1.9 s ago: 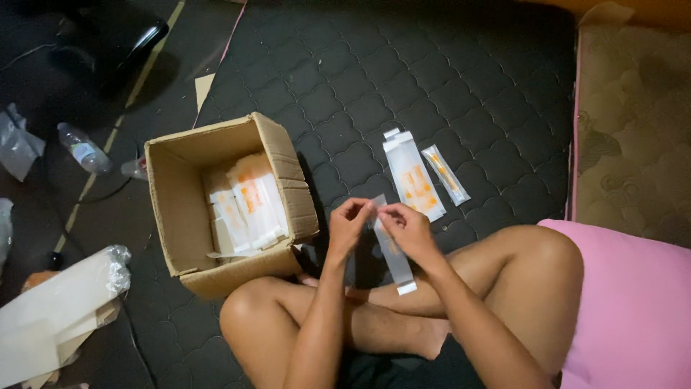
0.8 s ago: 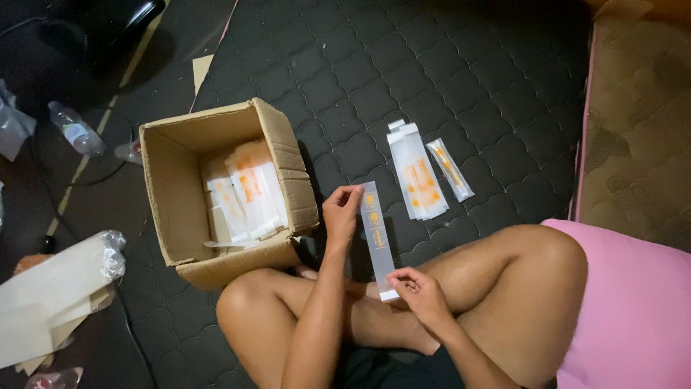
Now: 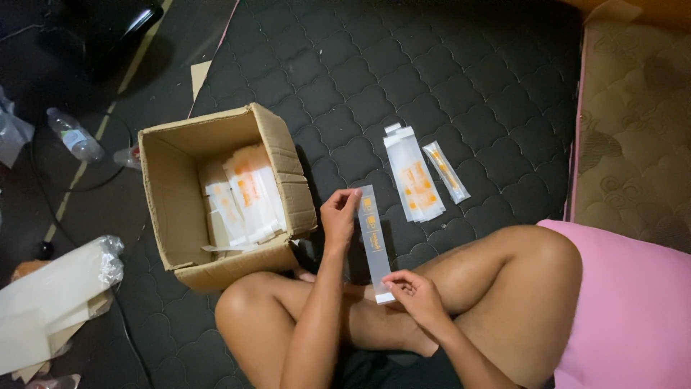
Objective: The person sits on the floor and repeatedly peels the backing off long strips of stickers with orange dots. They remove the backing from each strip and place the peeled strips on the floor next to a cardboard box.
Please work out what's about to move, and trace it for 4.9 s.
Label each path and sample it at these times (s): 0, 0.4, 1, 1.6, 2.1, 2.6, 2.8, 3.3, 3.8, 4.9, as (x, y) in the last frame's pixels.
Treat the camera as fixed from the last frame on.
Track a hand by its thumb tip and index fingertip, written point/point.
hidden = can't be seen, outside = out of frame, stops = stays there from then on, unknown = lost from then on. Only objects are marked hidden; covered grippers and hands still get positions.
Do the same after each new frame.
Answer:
translucent strip with orange print: (375, 243) (383, 229) (404, 231) (397, 219) (397, 221) (399, 221) (398, 221) (407, 233) (376, 236) (373, 233)
left hand: (357, 191)/(361, 194) (337, 195)/(340, 196) (370, 244)/(368, 240) (344, 235)/(342, 234) (344, 235)/(343, 234) (343, 236)/(343, 237) (343, 238)/(343, 237) (375, 229)/(379, 221) (368, 198)/(366, 201) (365, 195)/(366, 198)
right hand: (388, 285)/(383, 282) (414, 260)/(424, 236) (376, 233)/(380, 236) (418, 213)/(421, 213) (422, 213)/(423, 213) (423, 213)/(423, 214) (424, 213)/(424, 214) (403, 222)/(405, 223) (378, 249)/(376, 246) (385, 281)/(380, 279)

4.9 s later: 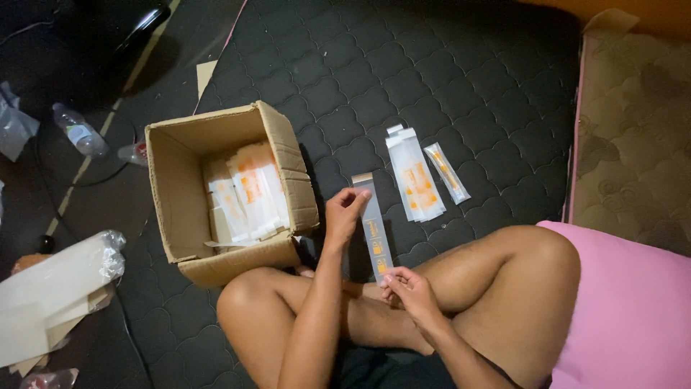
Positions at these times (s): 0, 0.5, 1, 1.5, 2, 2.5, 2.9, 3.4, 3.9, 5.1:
translucent strip with orange print: (375, 230) (385, 225) (396, 235) (379, 227) (377, 226) (378, 226) (397, 238) (395, 267) (376, 227) (375, 231)
left hand: (368, 193)/(368, 195) (351, 216)/(345, 212) (373, 242)/(370, 248) (344, 232)/(340, 237) (342, 228)/(339, 232) (343, 230)/(339, 232) (372, 263)/(366, 251) (384, 212)/(383, 213) (352, 180)/(353, 182) (357, 184)/(356, 184)
right hand: (386, 278)/(381, 277) (436, 235)/(437, 238) (378, 241)/(383, 241) (427, 220)/(430, 220) (427, 219)/(430, 217) (427, 219)/(429, 217) (433, 203)/(435, 202) (389, 221)/(392, 208) (393, 265)/(391, 251) (389, 270)/(385, 258)

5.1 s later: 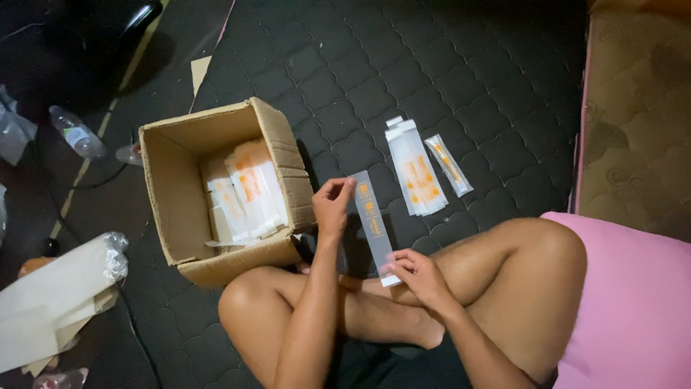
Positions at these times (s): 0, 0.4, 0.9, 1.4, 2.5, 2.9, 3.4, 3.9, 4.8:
translucent strip with orange print: (375, 228) (376, 235) (392, 225) (374, 225) (390, 233) (397, 209) (402, 166) stops
left hand: (354, 181)/(354, 181) (358, 189)/(357, 190) (374, 207)/(383, 198) (356, 186)/(356, 192) (374, 191)/(376, 191) (390, 161)/(385, 160) (386, 129)/(383, 132) (390, 140)/(384, 141) (239, 167)/(235, 163)
right hand: (389, 267)/(385, 255) (386, 273)/(388, 270) (407, 197)/(382, 208) (388, 244)/(378, 244) (408, 287)/(405, 276) (418, 261)/(414, 251) (426, 206)/(423, 196) (417, 203)/(419, 194) (270, 217)/(265, 216)

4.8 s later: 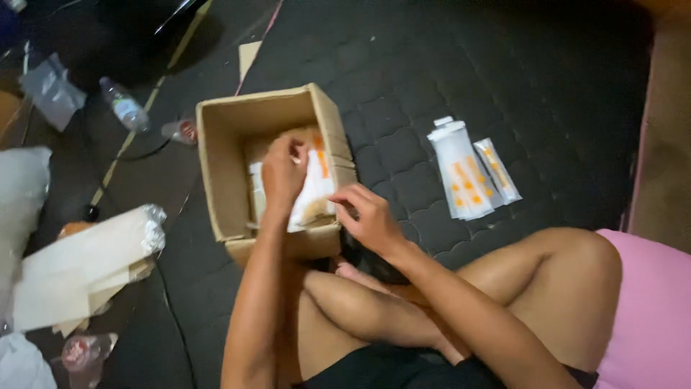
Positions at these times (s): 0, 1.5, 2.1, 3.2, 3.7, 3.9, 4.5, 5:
translucent strip with orange print: hidden (284, 170) (419, 212) (431, 216) (428, 228) (426, 234) (437, 242) (445, 246)
left hand: (304, 148)/(300, 144) (274, 183)/(277, 183) (387, 225)/(383, 223) (391, 218)/(388, 217) (387, 227)/(385, 226) (386, 231)/(383, 232) (390, 242)/(387, 246) (398, 249)/(395, 253)
right hand: (335, 204)/(330, 202) (293, 196)/(302, 182) (392, 221)/(400, 223) (479, 212)/(474, 208) (475, 225)/(472, 220) (476, 230)/(473, 227) (490, 243)/(485, 239) (499, 238)/(493, 234)

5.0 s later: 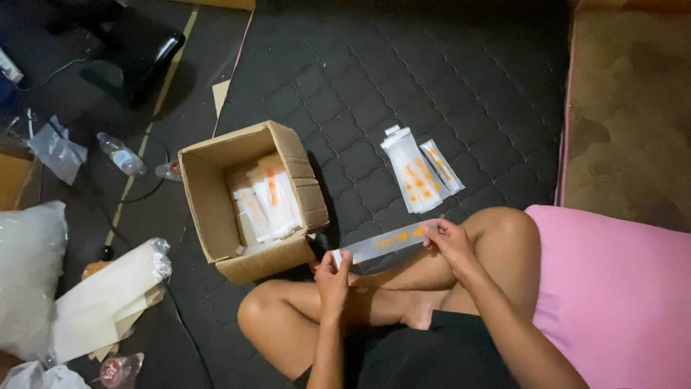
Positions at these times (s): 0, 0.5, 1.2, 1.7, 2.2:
left hand: (350, 253)/(348, 256) (354, 254)/(353, 256) (369, 212)/(372, 214) (366, 205)/(368, 206) (360, 203)/(361, 204)
right hand: (424, 229)/(421, 227) (424, 216)/(422, 215) (387, 238)/(388, 224) (403, 275)/(404, 262) (401, 269)/(401, 259)

